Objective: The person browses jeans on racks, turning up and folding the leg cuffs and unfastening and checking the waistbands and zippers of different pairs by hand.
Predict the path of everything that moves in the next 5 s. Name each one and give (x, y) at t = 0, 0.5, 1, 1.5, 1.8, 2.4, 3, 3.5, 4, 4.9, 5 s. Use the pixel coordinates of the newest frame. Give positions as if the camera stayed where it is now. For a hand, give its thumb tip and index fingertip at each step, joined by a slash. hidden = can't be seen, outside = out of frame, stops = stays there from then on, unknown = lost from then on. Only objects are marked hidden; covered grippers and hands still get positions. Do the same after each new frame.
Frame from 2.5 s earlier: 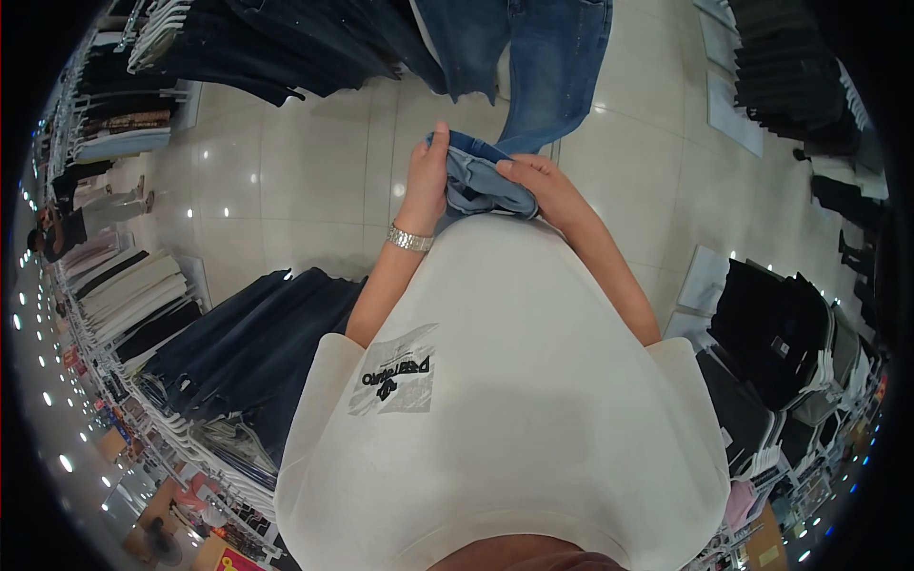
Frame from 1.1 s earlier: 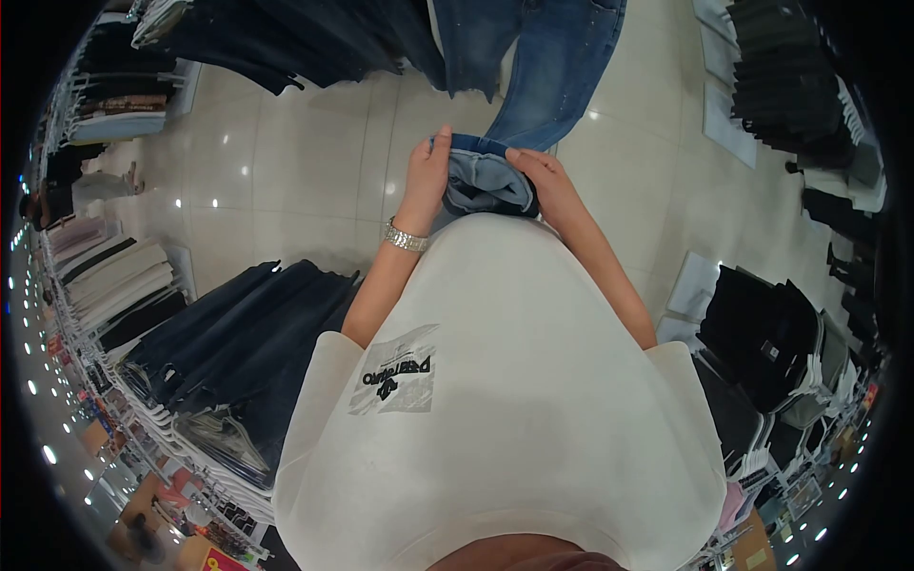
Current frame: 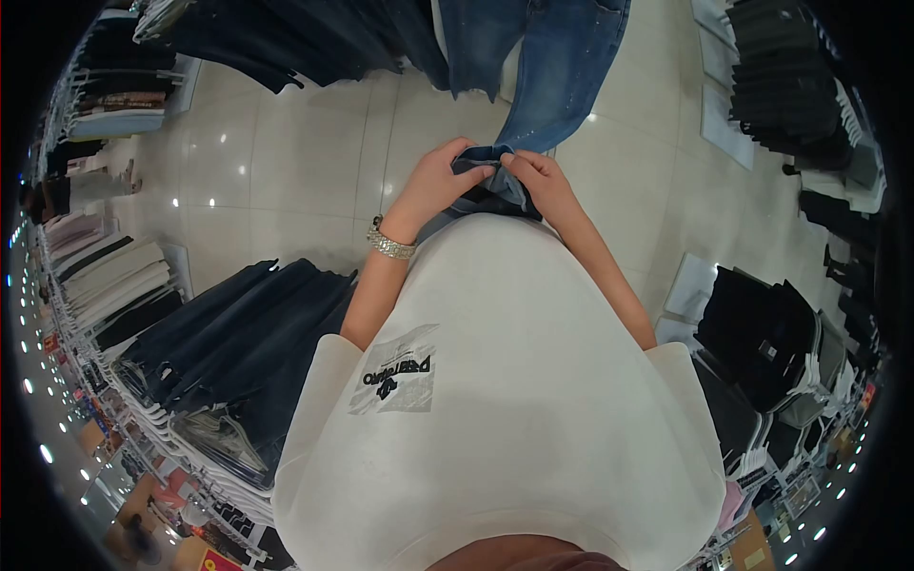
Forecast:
left hand: (489, 169)/(480, 158) (481, 158)/(472, 149) (498, 153)/(492, 164) (490, 135)/(488, 149) (476, 120)/(474, 135) (455, 118)/(458, 132) (421, 113)/(434, 130) (430, 124)/(440, 132) (462, 152)/(462, 149) (489, 163)/(486, 177) (486, 152)/(486, 166)
right hand: (506, 159)/(508, 179) (503, 161)/(507, 180) (517, 150)/(519, 165) (511, 150)/(518, 171) (509, 146)/(514, 169) (515, 143)/(518, 159) (504, 162)/(502, 167) (504, 156)/(499, 161) stops

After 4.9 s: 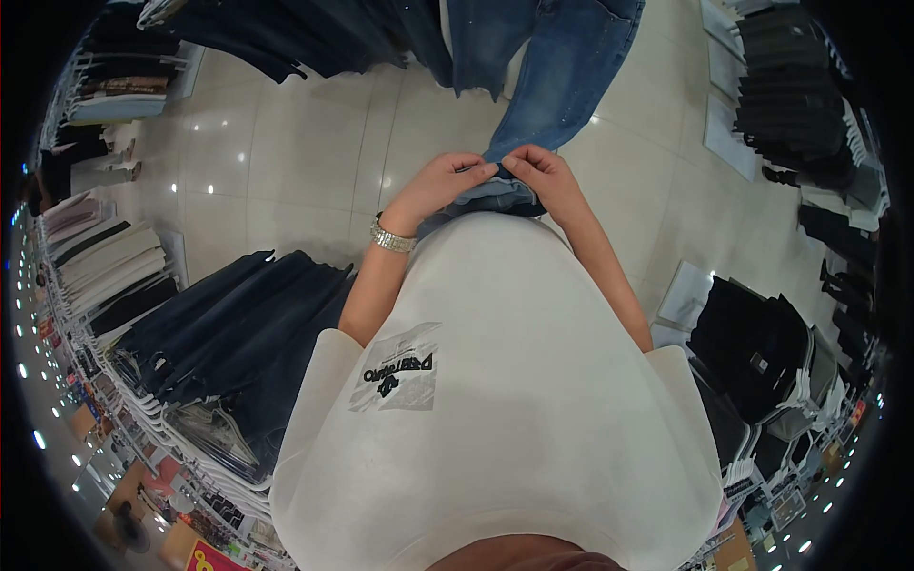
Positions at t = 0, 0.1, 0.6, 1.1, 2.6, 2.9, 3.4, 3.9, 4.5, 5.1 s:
left hand: (490, 169)/(486, 182) (488, 157)/(487, 171) (460, 119)/(472, 135) (449, 107)/(465, 118) (480, 142)/(482, 149) (476, 150)/(478, 150) (445, 147)/(445, 135) (477, 149)/(474, 139) (509, 184)/(499, 185) (517, 181)/(501, 187)
right hand: (508, 161)/(502, 164) (509, 160)/(503, 160) (510, 171)/(510, 177) (516, 167)/(515, 170) (523, 166)/(512, 160) (525, 165)/(515, 158) (534, 163)/(519, 153) (531, 158)/(520, 148) (521, 158)/(511, 148) (553, 149)/(542, 140)

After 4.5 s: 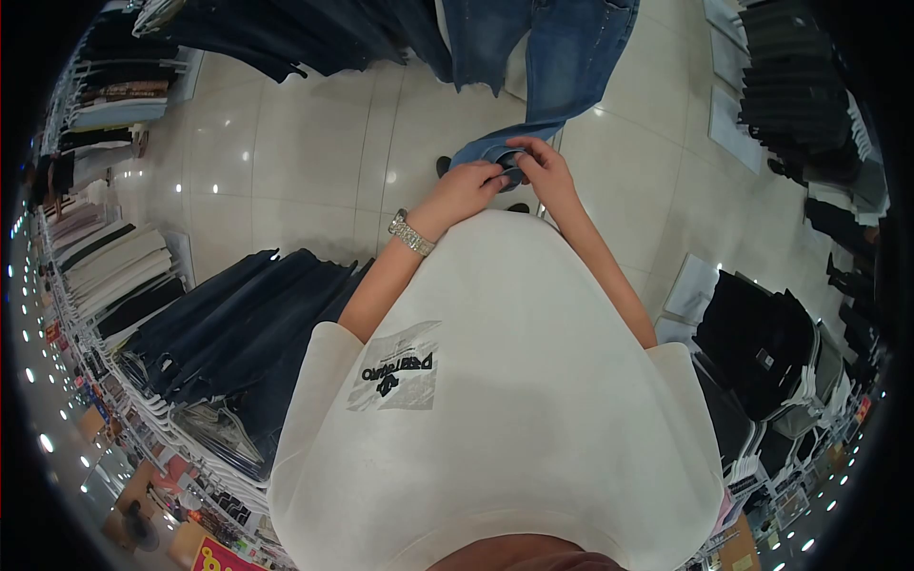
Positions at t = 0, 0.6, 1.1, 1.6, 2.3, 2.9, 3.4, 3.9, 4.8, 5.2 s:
faded blue jeans: (557, 83) (556, 83) (558, 85) (558, 85) (554, 77) (556, 75) (534, 24) outside outside (500, 2)
left hand: (506, 181)/(497, 182) (514, 178)/(498, 184) (506, 170)/(502, 172) (494, 140)/(501, 148) (487, 106)/(501, 104) (458, 106)/(472, 104) (466, 145)/(474, 153) (405, 95)/(417, 100) outside outside
right hand: (518, 155)/(508, 145) (550, 144)/(539, 136) (521, 152)/(509, 139) (518, 159)/(525, 121) (494, 176)/(505, 138) (515, 166)/(515, 161) (530, 160)/(528, 159) (641, 19)/(659, 16) (564, 23)/(559, 28) (564, 27)/(553, 35)

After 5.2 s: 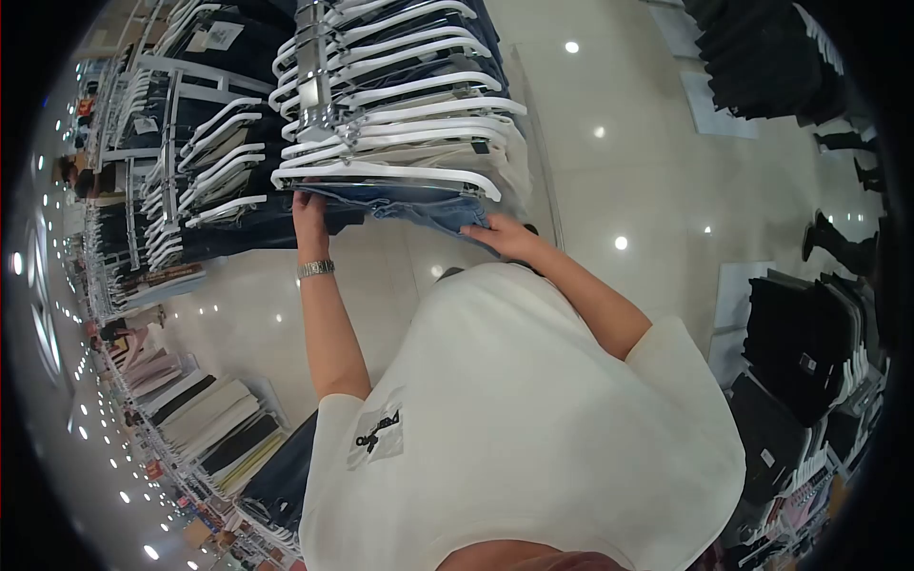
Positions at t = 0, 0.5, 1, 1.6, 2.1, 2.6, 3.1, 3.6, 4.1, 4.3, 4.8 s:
faded blue jeans: (411, 210) (419, 192) (447, 201) (467, 172) stops
left hand: (323, 190)/(313, 174) (358, 203)/(358, 203) (372, 221)/(377, 228) (392, 259)/(393, 257) (403, 339)/(406, 337) (389, 377)/(392, 374) (367, 390)/(372, 386) (383, 407)/(383, 403) (340, 413)/(342, 411) (302, 418)/(305, 416) (297, 399)/(299, 396)
right hand: (464, 233)/(463, 236) (482, 202)/(487, 202) (506, 174)/(511, 178) (532, 251)/(539, 244) (529, 277)/(530, 278) (501, 303)/(504, 305) (438, 314)/(445, 314) (370, 304)/(377, 300) (350, 316)/(354, 314) (336, 321)/(341, 319) (323, 322)/(328, 321)

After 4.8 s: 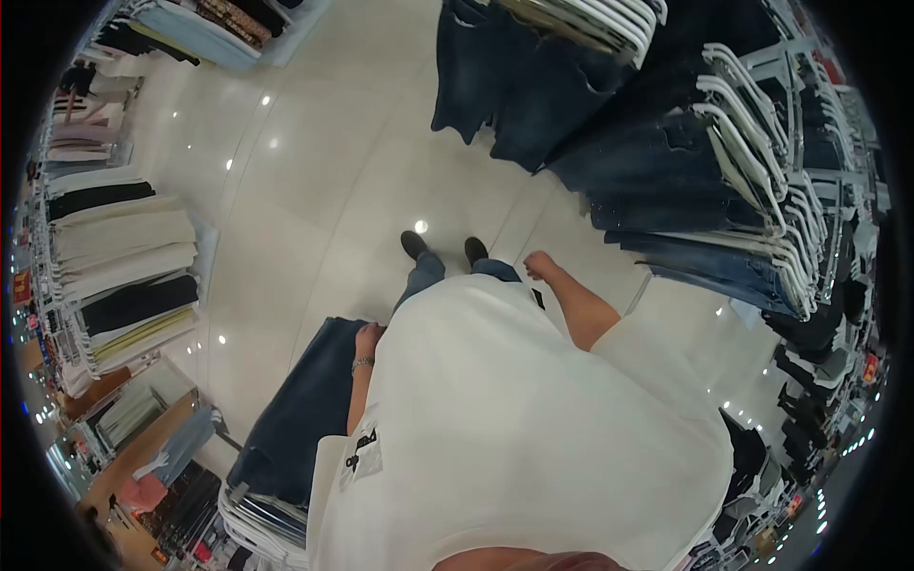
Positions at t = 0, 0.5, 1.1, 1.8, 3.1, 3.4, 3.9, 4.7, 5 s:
dark navy jeans: hidden (497, 26) (497, 26) (497, 26) (537, 24) (520, 20) (514, 8) (541, 8) (540, 2)
left hand: (380, 328)/(380, 323) (338, 282)/(341, 278) (318, 193)/(323, 195) outside outside outside outside outside outside
right hand: (522, 264)/(522, 265) (473, 220)/(475, 224) (479, 201)/(481, 204) (428, 59)/(437, 70) (465, 1)/(462, 10) outside outside (497, 12)/(503, 19) (481, 3)/(485, 11)

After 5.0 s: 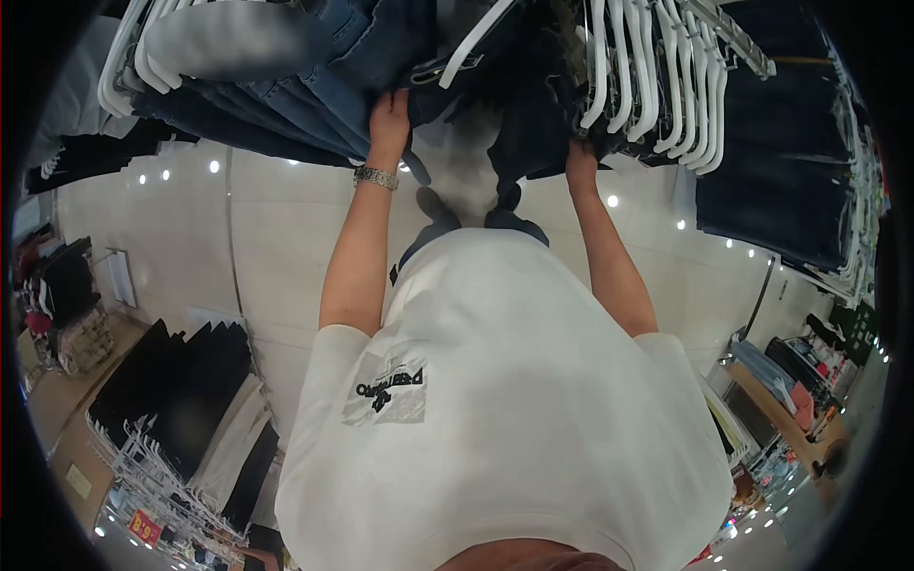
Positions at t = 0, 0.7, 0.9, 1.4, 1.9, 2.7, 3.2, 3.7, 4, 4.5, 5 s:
dark navy jeans: (436, 89) (522, 110) (523, 107) (521, 104) (489, 106) (480, 109) (480, 109) (480, 109) (480, 109) (480, 109) hidden
medium blue jeans: (364, 60) (364, 60) (364, 60) (364, 60) (364, 60) (385, 59) (413, 76) (429, 74) (418, 90) (418, 90) hidden
blue washed jeans: hidden hidden hidden hidden hidden hidden hidden hidden (254, 69) (254, 69) (302, 50)
left hand: (403, 88)/(402, 96) (595, 176)/(581, 173) (604, 171)/(593, 168) (570, 174)/(563, 162) (459, 150)/(454, 135) (368, 104)/(344, 94) (424, 130)/(421, 123) (402, 170)/(403, 154) (287, 224)/(287, 210) (228, 266)/(233, 257) (180, 192)/(187, 185)
right hand: (570, 137)/(570, 132) (538, 187)/(533, 172) (549, 184)/(545, 171) (538, 196)/(539, 188) (512, 204)/(509, 203) (518, 198)/(513, 196) (496, 198)/(492, 197) (424, 182)/(422, 177) (353, 181)/(356, 175) (276, 125)/(299, 119) (337, 111)/(340, 99)

